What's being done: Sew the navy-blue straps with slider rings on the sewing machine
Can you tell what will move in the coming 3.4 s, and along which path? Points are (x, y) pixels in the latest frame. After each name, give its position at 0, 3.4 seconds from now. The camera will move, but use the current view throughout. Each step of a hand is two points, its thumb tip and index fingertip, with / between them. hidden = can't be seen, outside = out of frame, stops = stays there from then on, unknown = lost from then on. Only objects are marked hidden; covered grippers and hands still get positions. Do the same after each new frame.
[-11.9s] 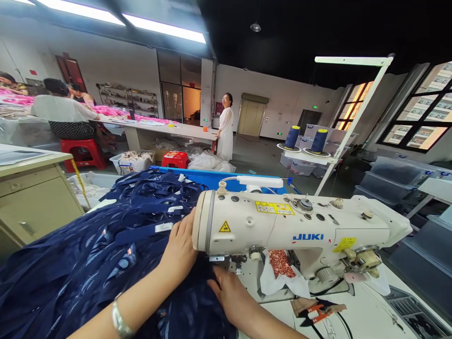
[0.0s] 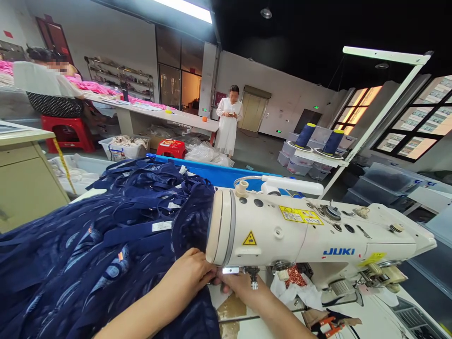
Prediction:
right hand: (219, 270)/(215, 283) (225, 268)/(222, 259)

